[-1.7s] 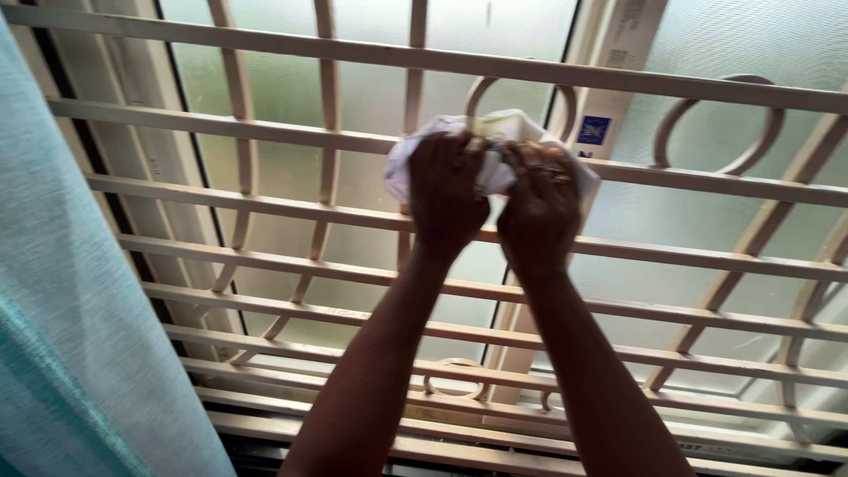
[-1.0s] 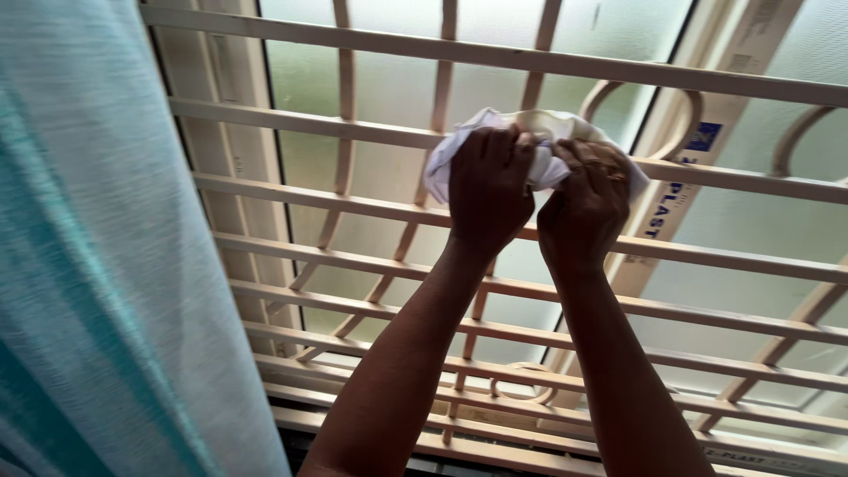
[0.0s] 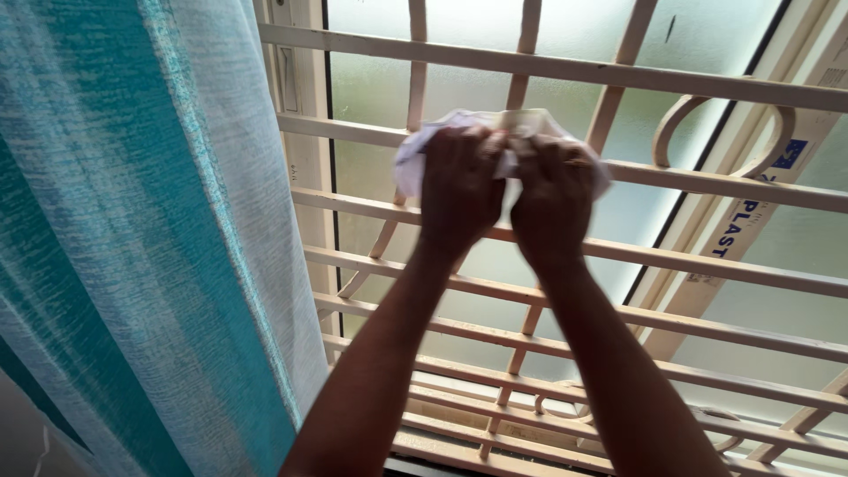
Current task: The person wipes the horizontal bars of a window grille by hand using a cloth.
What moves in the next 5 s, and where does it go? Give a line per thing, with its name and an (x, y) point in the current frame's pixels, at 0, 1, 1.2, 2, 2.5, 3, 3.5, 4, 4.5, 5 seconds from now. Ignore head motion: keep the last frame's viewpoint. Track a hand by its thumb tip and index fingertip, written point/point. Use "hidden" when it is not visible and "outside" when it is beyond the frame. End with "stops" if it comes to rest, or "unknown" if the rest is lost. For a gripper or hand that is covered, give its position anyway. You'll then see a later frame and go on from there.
white cloth: (504, 148) (476, 140) (459, 142) (445, 138) (437, 143) (400, 128) (393, 198) (444, 219) (483, 235) (495, 248)
left hand: (504, 163)/(501, 133) (478, 150)/(472, 118) (460, 152)/(454, 125) (436, 150)/(444, 122) (419, 155)/(427, 128) (382, 143)/(391, 117) (378, 211)/(385, 186) (441, 228)/(439, 206) (485, 252)/(486, 225) (510, 269)/(511, 239)
right hand: (527, 162)/(516, 138) (485, 142)/(489, 128) (475, 150)/(472, 132) (469, 143)/(456, 129) (457, 157)/(437, 135) (425, 148)/(403, 122) (410, 218)/(395, 199) (461, 233)/(447, 215) (505, 258)/(494, 240) (529, 272)/(518, 258)

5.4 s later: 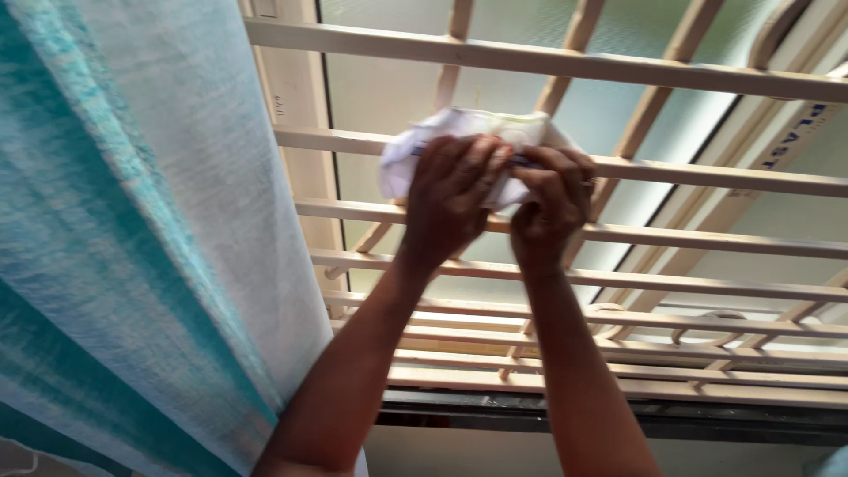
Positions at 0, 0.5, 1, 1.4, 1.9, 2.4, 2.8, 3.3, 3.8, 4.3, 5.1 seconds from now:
white cloth: (485, 154) (490, 144) (500, 141) (550, 138) (579, 129) (597, 142) (629, 137) (625, 136) (673, 131) (645, 133) (695, 131)
left hand: (491, 180)/(502, 146) (503, 166)/(515, 134) (514, 162)/(522, 133) (564, 153)/(573, 128) (594, 145)/(608, 119) (606, 156)/(623, 128) (651, 152)/(660, 123) (626, 167)/(630, 120) (664, 131)/(670, 117) (640, 145)/(654, 112) (710, 154)/(724, 123)
right hand: (527, 170)/(515, 173) (531, 152)/(523, 163) (527, 144)/(530, 160) (576, 139)/(582, 158) (608, 133)/(617, 144) (638, 144)/(641, 150) (690, 141)/(685, 141) (694, 138)/(682, 123) (739, 137)/(716, 115) (704, 145)/(684, 116) (767, 154)/(742, 115)

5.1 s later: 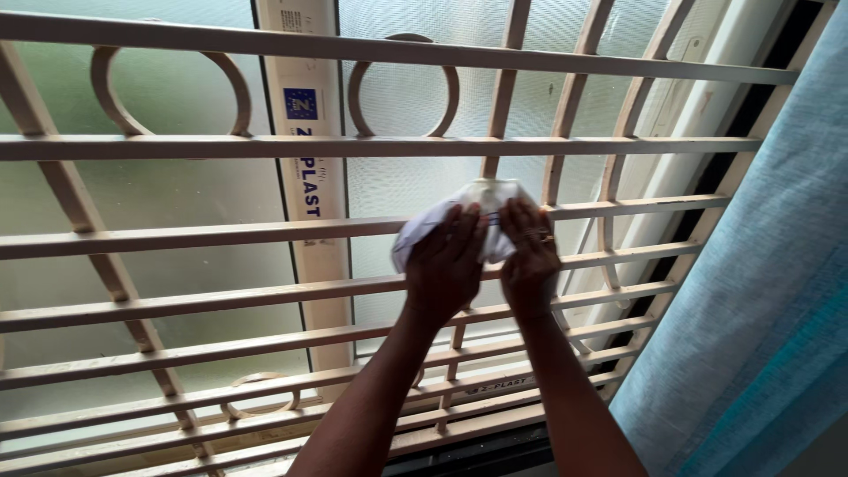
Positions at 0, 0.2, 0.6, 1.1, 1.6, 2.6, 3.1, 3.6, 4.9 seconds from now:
white cloth: (472, 223) (504, 219) (541, 217) (561, 210) (591, 204) (594, 216) (636, 213) (626, 256) (554, 274)
left hand: (482, 241)/(485, 218) (512, 239)/(519, 215) (546, 232)/(553, 207) (567, 226)/(573, 200) (599, 223)/(606, 198) (612, 236)/(618, 209) (644, 233)/(652, 210) (638, 271)/(640, 258) (566, 280)/(570, 267)
right hand: (528, 236)/(502, 209) (551, 235)/(531, 203) (576, 219)/(563, 199) (606, 224)/(589, 194) (627, 211)/(626, 186) (623, 220)/(624, 201) (676, 226)/(665, 201) (664, 268)/(658, 248) (589, 280)/(574, 262)

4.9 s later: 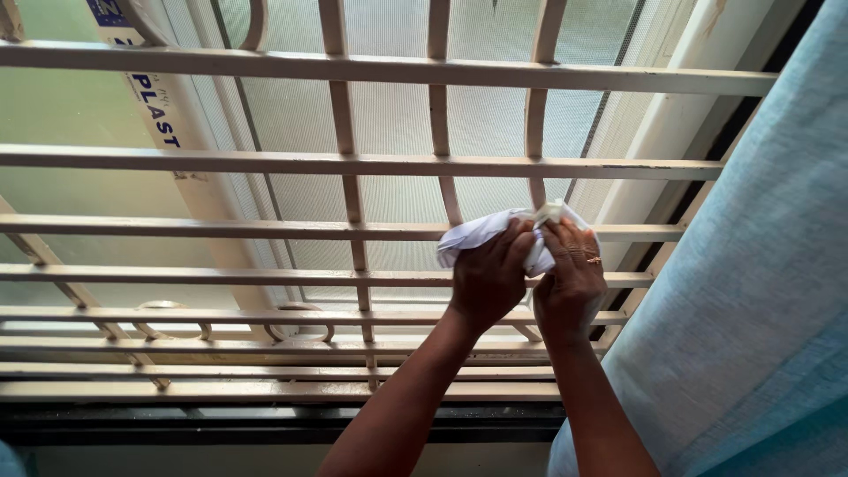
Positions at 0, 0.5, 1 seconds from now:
white cloth: (522, 238) (476, 237) (419, 247)
left hand: (532, 247)/(537, 233) (485, 247)/(486, 232) (422, 257)/(424, 241)
right hand: (561, 249)/(547, 228) (494, 246)/(499, 228) (445, 256)/(438, 239)

